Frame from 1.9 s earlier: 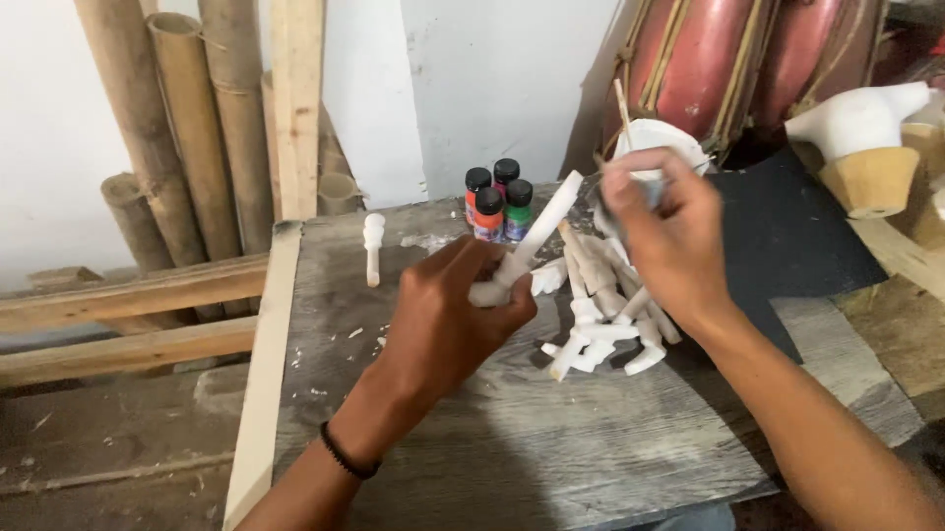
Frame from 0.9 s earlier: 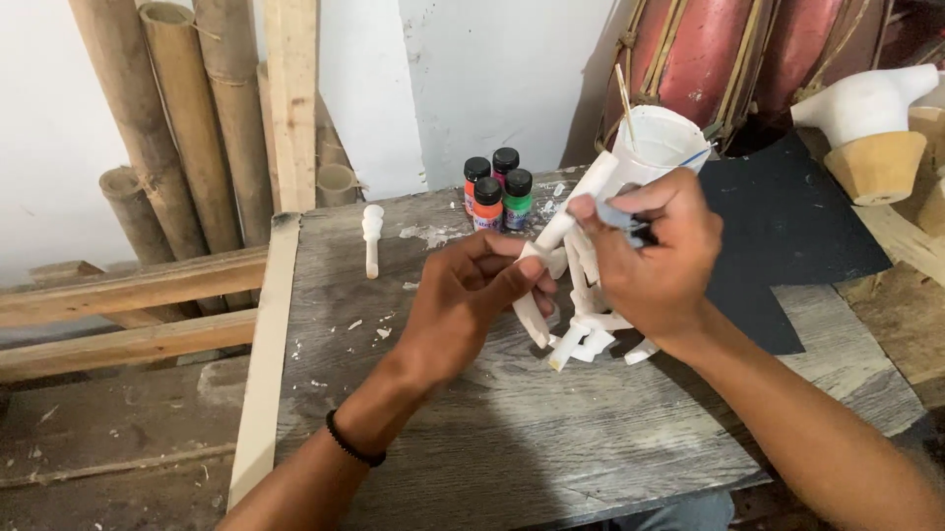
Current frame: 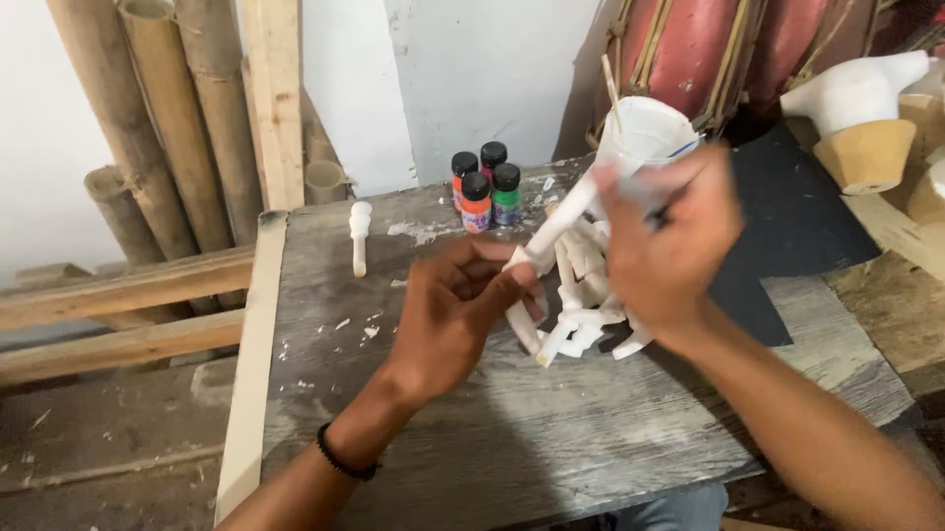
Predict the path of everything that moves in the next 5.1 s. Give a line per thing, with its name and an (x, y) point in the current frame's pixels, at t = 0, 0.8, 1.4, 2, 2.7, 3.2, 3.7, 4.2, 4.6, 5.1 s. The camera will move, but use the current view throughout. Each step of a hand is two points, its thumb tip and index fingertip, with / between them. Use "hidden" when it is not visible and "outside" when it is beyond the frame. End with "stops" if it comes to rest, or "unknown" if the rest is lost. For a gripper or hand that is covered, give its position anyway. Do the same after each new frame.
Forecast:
white carved wooden puppet arm: (542, 240) (544, 238) (538, 226) (539, 229) (536, 230) (536, 225) (540, 222) (542, 223) (546, 229) (547, 234)
small folded gray sandpaper: (641, 195) (657, 191) (575, 251) (582, 243) (601, 225) (652, 178) (597, 223) (682, 183) (657, 196) (608, 235)
left hand: (533, 272)/(535, 254) (538, 279)/(521, 249) (521, 272)/(504, 241) (519, 266)/(514, 243) (508, 275)/(514, 244) (506, 270)/(509, 242) (527, 267)/(501, 243) (523, 265)/(505, 241) (530, 270)/(511, 249) (529, 273)/(511, 256)
right hand: (603, 165)/(645, 190) (616, 165)/(668, 187) (538, 237)/(569, 239) (540, 227)/(573, 239) (562, 204)/(601, 224) (618, 146)/(649, 179) (547, 222)/(562, 178) (652, 153)/(616, 171) (618, 169)/(654, 194) (575, 215)/(607, 230)

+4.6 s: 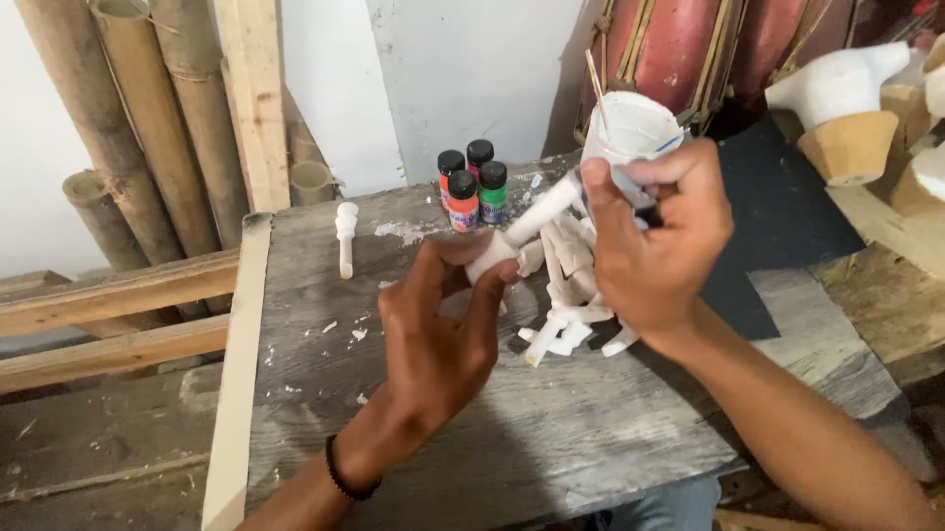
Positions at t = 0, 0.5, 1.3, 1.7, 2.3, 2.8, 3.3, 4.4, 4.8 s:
small folded gray sandpaper: (633, 190) (586, 231) (610, 209) (619, 181) (558, 231) (623, 202) (632, 186) (620, 210) (641, 180)
left hand: (507, 269)/(488, 248) (507, 271)/(489, 255) (505, 273)/(487, 257) (496, 271)/(478, 252) (494, 260)/(473, 243) (500, 265)/(482, 244) (504, 262)/(502, 250) (511, 275)/(514, 270) (512, 274)/(488, 260)
right hand: (594, 164)/(630, 189) (551, 211)/(585, 226) (568, 195)/(607, 207) (582, 154)/(616, 172) (508, 243)/(535, 185) (570, 188)/(569, 194) (595, 170)/(595, 209) (566, 204)/(572, 164) (607, 156)/(571, 176)

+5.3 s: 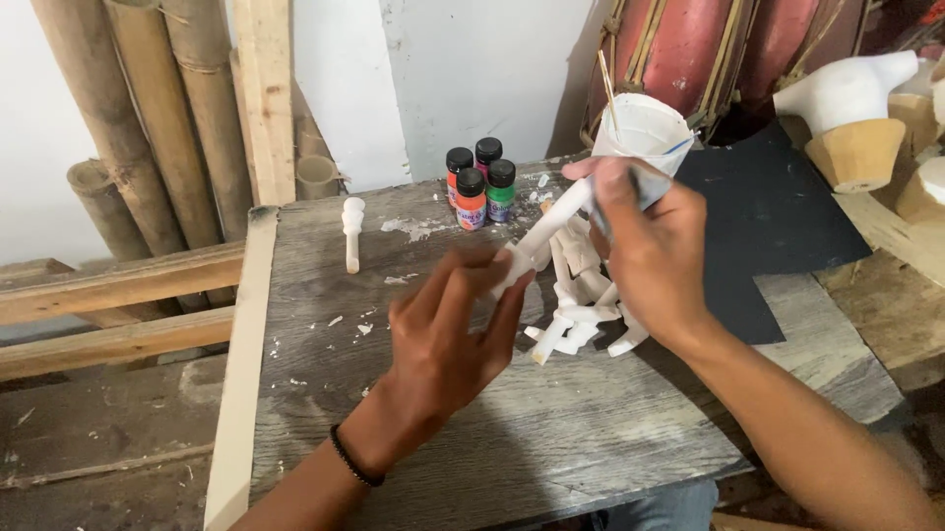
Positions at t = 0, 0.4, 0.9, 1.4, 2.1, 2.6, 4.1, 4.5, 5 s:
white carved wooden puppet arm: (539, 235) (547, 245) (566, 253) (557, 243) (543, 240) (540, 239) (555, 249) (533, 226) (537, 228)
small folded gray sandpaper: (645, 187) (654, 202) (664, 211) (651, 201) (646, 202) (626, 225) (634, 195) (566, 252) (571, 246)
left hand: (527, 278)/(504, 269) (533, 288)/(513, 275) (543, 278)/(579, 294) (550, 292)/(543, 286) (535, 281)/(523, 244) (525, 276)/(517, 242) (546, 290)/(537, 276) (526, 272)/(520, 280) (522, 272)/(512, 270)
right hand: (608, 164)/(569, 183) (630, 168)/(589, 221) (637, 183)/(596, 204) (614, 183)/(653, 193) (611, 182)/(657, 197) (583, 203)/(627, 215) (591, 181)/(584, 191) (533, 252)/(571, 245) (527, 251)/(565, 241)

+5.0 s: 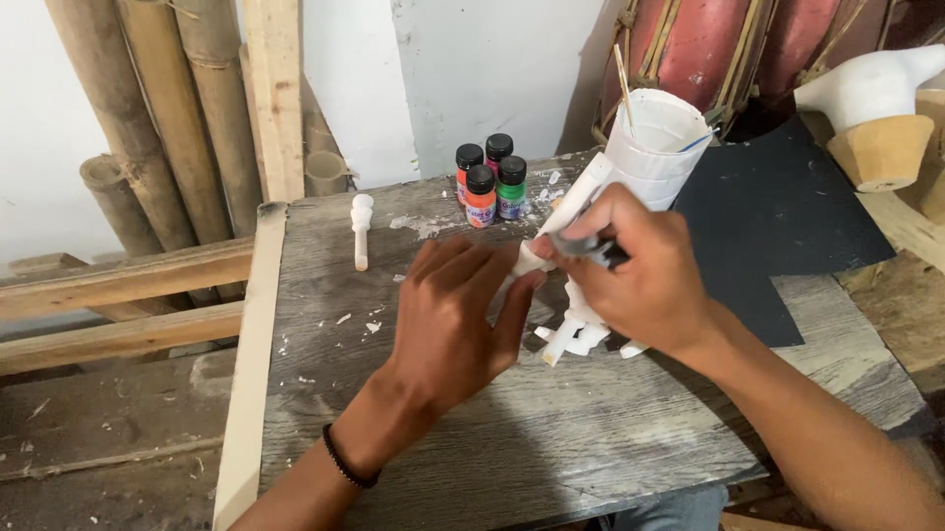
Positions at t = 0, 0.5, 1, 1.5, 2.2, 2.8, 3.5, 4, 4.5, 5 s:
white carved wooden puppet arm: (551, 229) (549, 232) (546, 227) (534, 237) (546, 229) (556, 247) (542, 241) (541, 240) (534, 229) (535, 230)
small folded gray sandpaper: (585, 246) (597, 234) (602, 224) (613, 212) (590, 235) (634, 220) (633, 217) (672, 190) stops
left hand: (535, 274)/(524, 271) (532, 268)/(515, 269) (528, 261)/(513, 251) (516, 262)/(507, 244) (531, 273)/(522, 275) (542, 284)/(517, 289) (502, 261)/(489, 315) (496, 252)/(504, 317) (484, 243)/(493, 304) (484, 243)/(496, 304)
right hand: (540, 251)/(579, 242) (557, 233)/(585, 230) (566, 207)/(597, 219) (572, 193)/(611, 208) (539, 247)/(532, 221) (569, 212)/(596, 243) (568, 219)/(626, 253) (617, 188)/(593, 182) (616, 186)/(635, 228) (609, 188)/(605, 169)

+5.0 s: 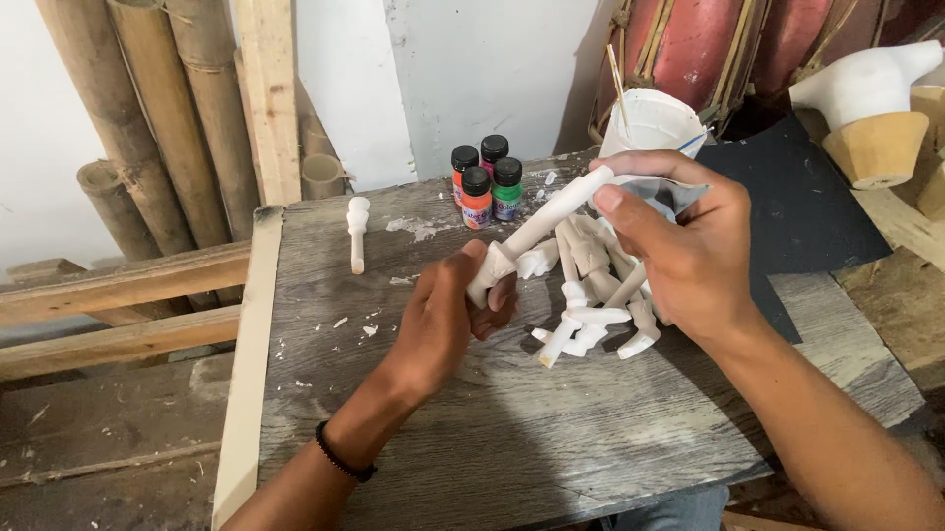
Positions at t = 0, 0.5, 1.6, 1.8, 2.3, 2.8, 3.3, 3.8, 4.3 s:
white carved wooden puppet arm: (530, 233) (529, 231) (529, 233) (539, 242) (547, 245) (553, 248) (552, 254) (562, 260) (555, 263)
small folded gray sandpaper: (663, 195) (671, 194) (679, 189) (647, 217) (663, 209) (674, 202) (672, 208) (698, 186) (682, 207)
left hand: (479, 247)/(491, 307) (476, 243)/(491, 306) (479, 241)/(497, 306) (493, 256)/(491, 315) (499, 266)/(485, 333) (512, 289)/(502, 325) (522, 298)/(499, 327) (529, 305)/(515, 327) (526, 300)/(508, 327)
right hand: (603, 190)/(599, 171) (617, 176)/(604, 170) (663, 174)/(683, 180) (600, 206)/(638, 211) (620, 187)/(658, 200) (629, 180)/(665, 194) (625, 181)/(664, 199) (649, 155)/(684, 179) (633, 183)/(666, 204)

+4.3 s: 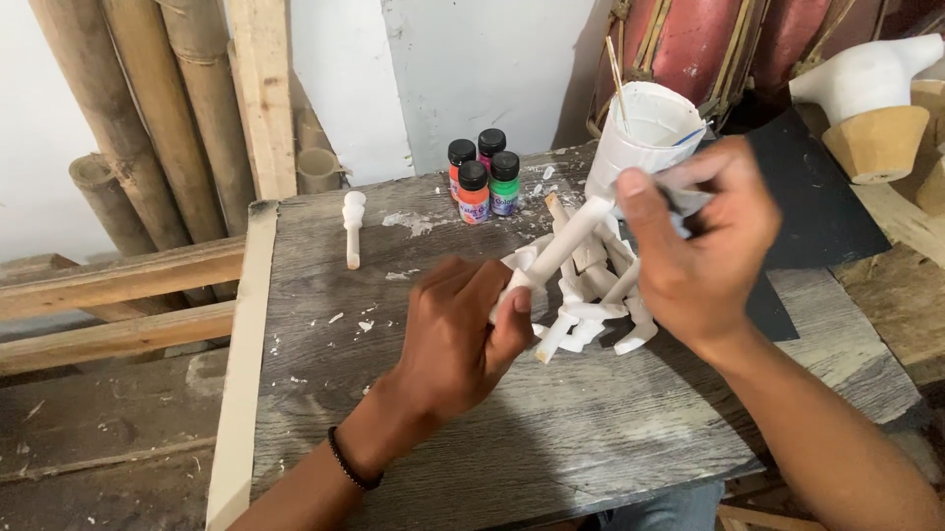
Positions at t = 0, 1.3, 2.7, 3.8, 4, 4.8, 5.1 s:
white carved wooden puppet arm: (552, 257) (559, 261) (540, 242) (547, 247) (546, 237) (545, 226) (541, 232)
small folded gray sandpaper: (681, 199) (689, 193) (735, 170) (632, 226) (584, 265) (569, 258) (622, 227)
left hand: (522, 294)/(504, 321) (530, 306)/(505, 323) (494, 286)/(476, 324) (529, 296)/(504, 311) (532, 283)/(505, 291) (527, 267)/(500, 273) (534, 268)/(506, 265)
right hand: (632, 175)/(665, 197) (645, 167)/(681, 186) (698, 142)/(730, 160) (577, 219)/(619, 214) (537, 267)/(571, 258) (539, 253)/(557, 244) (569, 210)/(615, 216)

